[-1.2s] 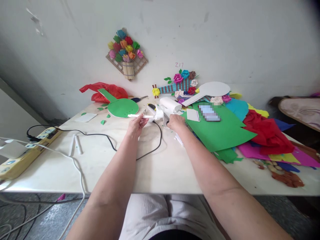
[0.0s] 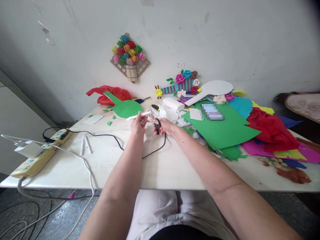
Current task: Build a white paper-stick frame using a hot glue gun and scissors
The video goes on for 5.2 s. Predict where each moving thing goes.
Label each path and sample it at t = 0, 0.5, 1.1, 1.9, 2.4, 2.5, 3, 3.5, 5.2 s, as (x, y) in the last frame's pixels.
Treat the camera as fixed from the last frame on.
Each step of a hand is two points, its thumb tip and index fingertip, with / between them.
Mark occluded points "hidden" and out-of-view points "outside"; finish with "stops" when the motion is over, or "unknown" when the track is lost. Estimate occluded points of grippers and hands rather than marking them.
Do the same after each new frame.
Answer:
black-handled scissors: (156, 123) (156, 123) (156, 122) (156, 121) (157, 123) (157, 123) (157, 120) (163, 115) (158, 119)
white rolled paper sticks: (138, 116) (140, 116) (140, 117) (141, 118) (142, 118) (142, 118) (141, 118) (149, 118) (150, 116)
left hand: (140, 112)/(141, 115) (142, 113)/(142, 115) (142, 113)/(143, 115) (142, 115)/(142, 116) (144, 115)/(144, 116) (144, 115)/(144, 116) (143, 116)/(143, 116) (147, 117)/(148, 116) (153, 114)/(153, 117)
right hand: (151, 117)/(153, 124) (151, 115)/(151, 123) (150, 116)/(154, 123) (148, 117)/(154, 125) (151, 115)/(153, 124) (151, 115)/(153, 124) (150, 118)/(154, 123) (156, 113)/(158, 115) (152, 125)/(154, 118)

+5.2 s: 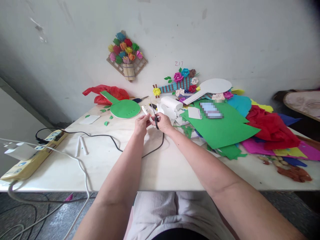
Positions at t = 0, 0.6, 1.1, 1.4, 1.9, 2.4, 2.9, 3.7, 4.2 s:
black-handled scissors: (155, 118) (164, 117) (166, 118) (165, 118) (164, 118) (164, 119) (164, 119) (164, 119) (166, 116)
white rolled paper sticks: (147, 115) (151, 121) (153, 125) stops
left hand: (151, 113)/(151, 116) (154, 120)/(153, 121) (157, 125)/(157, 128) (157, 125)/(157, 127) (157, 126)/(157, 128) (156, 126)/(156, 128) (157, 126)/(156, 129) (156, 126)/(155, 129) (155, 124)/(155, 126)
right hand: (149, 125)/(151, 118) (161, 122)/(163, 123) (164, 125)/(164, 124) (163, 126)/(164, 124) (162, 126)/(163, 124) (162, 126)/(163, 124) (162, 126)/(163, 125) (162, 126)/(164, 126) (163, 123)/(164, 122)

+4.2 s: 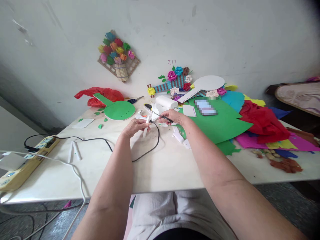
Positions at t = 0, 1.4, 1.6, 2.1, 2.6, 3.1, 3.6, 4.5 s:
black-handled scissors: (161, 116) (158, 119) (158, 119) (159, 118) (157, 119) (157, 118) (163, 110) (168, 120)
left hand: (150, 125)/(150, 127) (149, 126)/(150, 128) (149, 125)/(149, 129) (148, 125)/(149, 128) (148, 125)/(150, 127) (148, 126)/(149, 129) (147, 123)/(148, 127) (145, 116)/(149, 115)
right hand: (157, 123)/(158, 121) (157, 126)/(156, 123) (157, 126)/(156, 123) (158, 126)/(156, 121) (158, 128)/(157, 121) (157, 127)/(156, 120) (160, 115)/(164, 112) (146, 121)/(148, 126)

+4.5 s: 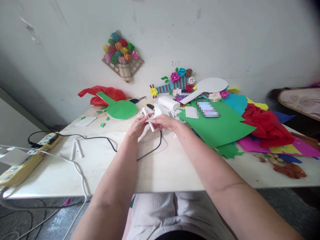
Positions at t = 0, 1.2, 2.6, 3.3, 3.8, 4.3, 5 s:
left hand: (148, 116)/(152, 115) (149, 118)/(151, 121) (151, 118)/(151, 121) (151, 117)/(152, 119) (151, 117)/(151, 120) (145, 114)/(148, 116) (142, 111)/(146, 112)
right hand: (149, 121)/(151, 126) (150, 125)/(149, 127) (148, 124)/(148, 127) (145, 124)/(147, 126) (144, 124)/(145, 125) (141, 127)/(146, 129) (141, 128)/(145, 130)

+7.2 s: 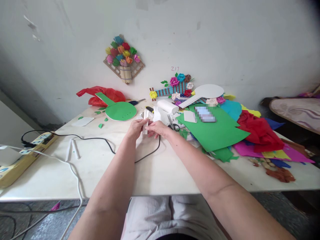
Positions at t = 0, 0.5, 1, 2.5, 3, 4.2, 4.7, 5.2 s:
black-handled scissors: (172, 124) hidden hidden (160, 123) stops
white rolled paper sticks: (146, 122) (148, 125) (147, 126) (145, 131) (146, 132) (145, 131) stops
left hand: (149, 119)/(150, 122) (152, 123)/(152, 125) (151, 125)/(152, 127) (148, 130)/(150, 132) (149, 130)/(150, 133) (148, 129)/(149, 131) stops

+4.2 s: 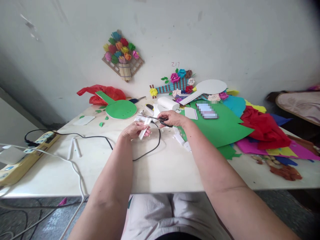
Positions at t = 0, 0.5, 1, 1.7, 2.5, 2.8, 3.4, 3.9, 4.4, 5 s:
right hand: (160, 128)/(158, 121) (159, 127)/(158, 121) (157, 127)/(158, 122) (157, 129)/(158, 122) (156, 127)/(158, 122) (156, 124)/(159, 122) (154, 125)/(158, 123) stops

